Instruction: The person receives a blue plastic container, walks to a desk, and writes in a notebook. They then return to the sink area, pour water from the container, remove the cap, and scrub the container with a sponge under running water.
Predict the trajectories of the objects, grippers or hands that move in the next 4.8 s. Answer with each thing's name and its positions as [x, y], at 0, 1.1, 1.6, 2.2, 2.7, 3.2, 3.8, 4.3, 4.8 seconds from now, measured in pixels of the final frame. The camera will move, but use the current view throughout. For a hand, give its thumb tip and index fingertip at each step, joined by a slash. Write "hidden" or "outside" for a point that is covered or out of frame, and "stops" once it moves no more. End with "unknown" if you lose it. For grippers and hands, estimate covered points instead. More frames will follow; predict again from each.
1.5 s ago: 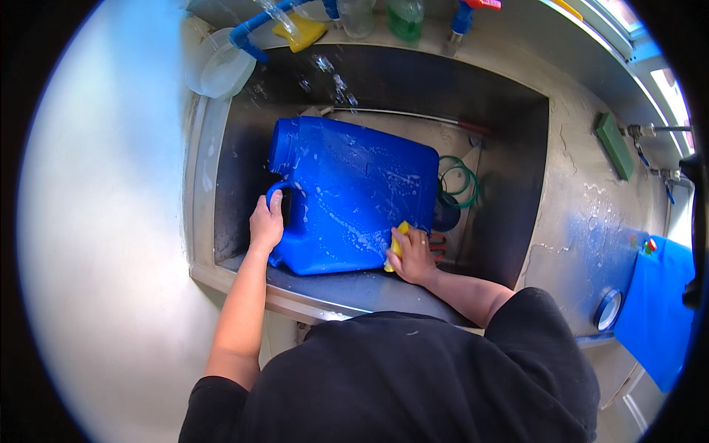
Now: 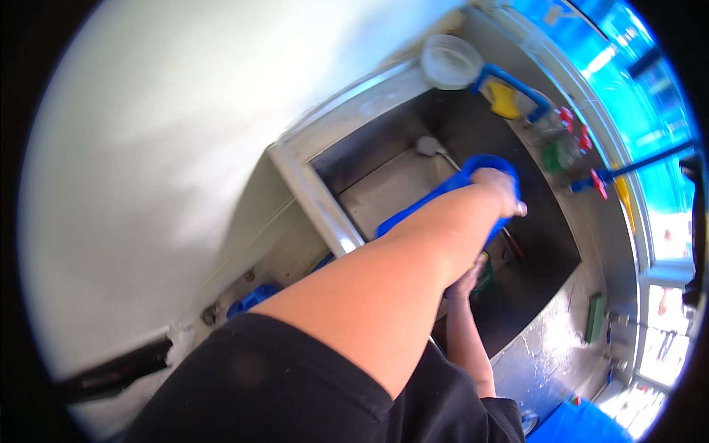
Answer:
large blue plastic jug with white label: [443, 194] [458, 224] [428, 232] [409, 238] hidden hidden hidden hidden [412, 240]
yellow sponge: hidden [514, 240] [466, 242] [455, 277] [481, 282] [461, 282] [458, 276] [469, 290] [460, 276]
left hand: [520, 211]/[500, 191] [410, 168]/[418, 175] [371, 153]/[362, 183] [410, 226]/[420, 189] unknown
right hand: [480, 257]/[473, 248] [508, 218]/[509, 210] [471, 216]/[469, 217] [434, 270]/[454, 266] [499, 274]/[481, 272] [464, 276]/[470, 266] [468, 281]/[471, 269] [468, 279]/[474, 270] [469, 284]/[474, 274]

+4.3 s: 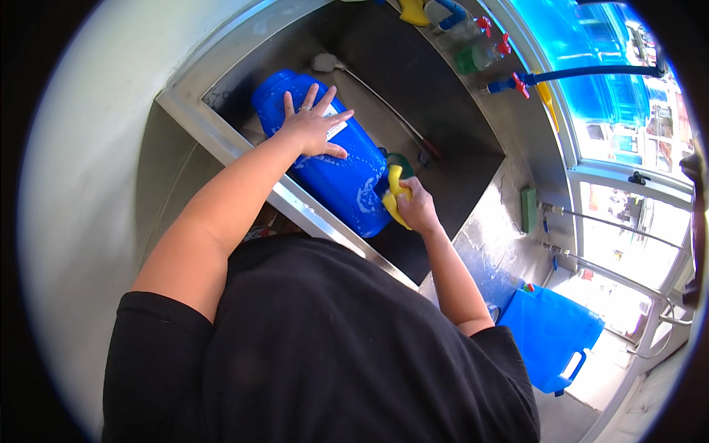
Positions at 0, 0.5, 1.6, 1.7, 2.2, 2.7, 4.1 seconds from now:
yellow sponge: [397, 196] [385, 184] [394, 212] [397, 210] [397, 214] [390, 205] [389, 194]
right hand: [394, 186]/[397, 175] [396, 190]/[398, 179] [400, 199]/[403, 195] [399, 194]/[403, 194] [397, 200]/[398, 197] [395, 197]/[399, 197] [380, 191]/[379, 175]

